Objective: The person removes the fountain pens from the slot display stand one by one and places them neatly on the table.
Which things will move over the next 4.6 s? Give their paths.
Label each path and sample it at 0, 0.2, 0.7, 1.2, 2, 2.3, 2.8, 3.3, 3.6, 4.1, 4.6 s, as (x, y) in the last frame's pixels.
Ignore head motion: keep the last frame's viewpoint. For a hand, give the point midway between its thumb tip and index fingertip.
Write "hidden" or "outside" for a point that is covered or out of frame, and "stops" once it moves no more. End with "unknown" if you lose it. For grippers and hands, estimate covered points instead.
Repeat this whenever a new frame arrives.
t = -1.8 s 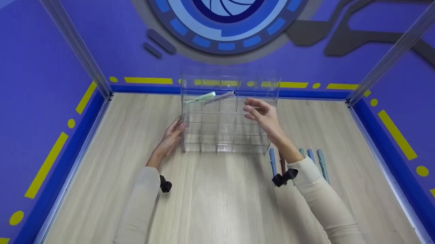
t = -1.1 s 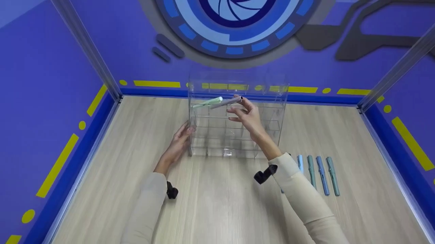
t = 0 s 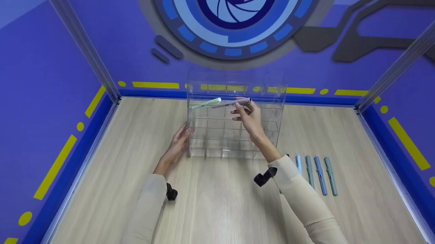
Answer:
pale lilac fountain pen: (232, 104) (235, 104) (249, 103) (258, 110) (269, 120) (272, 124) (278, 129) (291, 133) (297, 136) (309, 142) (332, 151)
right hand: (238, 104) (241, 105) (256, 103) (267, 105) (275, 111) (277, 116) (282, 121) (296, 126) (300, 128) (314, 133) (336, 142)

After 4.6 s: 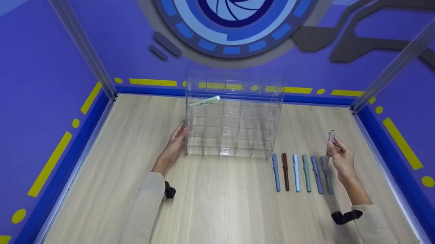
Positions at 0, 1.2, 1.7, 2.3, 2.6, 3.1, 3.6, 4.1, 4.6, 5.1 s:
pale lilac fountain pen: (328, 150) (341, 171) (339, 175) stops
right hand: (333, 141) (341, 162) (338, 168) (338, 166) (343, 162) (334, 151) (319, 141) (303, 136) (279, 124) (255, 116)

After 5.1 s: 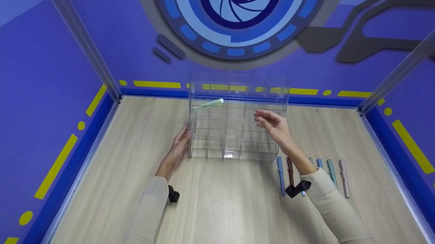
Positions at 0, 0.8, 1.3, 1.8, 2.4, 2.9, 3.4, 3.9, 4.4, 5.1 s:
mint green fountain pen: (209, 104) (209, 104) (209, 104) (208, 104) (211, 104) (216, 103) (228, 101) (242, 103) (252, 111) (265, 112)
right hand: (259, 119) (234, 111) (226, 104) (217, 105) (218, 106) (224, 106) (237, 101) (253, 99) (262, 102) (276, 105)

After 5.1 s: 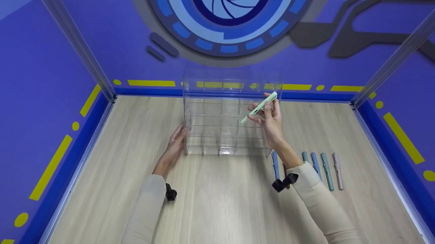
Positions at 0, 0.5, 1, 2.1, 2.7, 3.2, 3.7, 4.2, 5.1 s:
mint green fountain pen: (259, 108) (268, 112) (276, 118) (301, 134) (315, 145) (330, 148) (346, 155) (351, 163) (352, 171)
right hand: (269, 100) (276, 105) (280, 113) (305, 129) (318, 140) (332, 144) (349, 149) (352, 156) (352, 165)

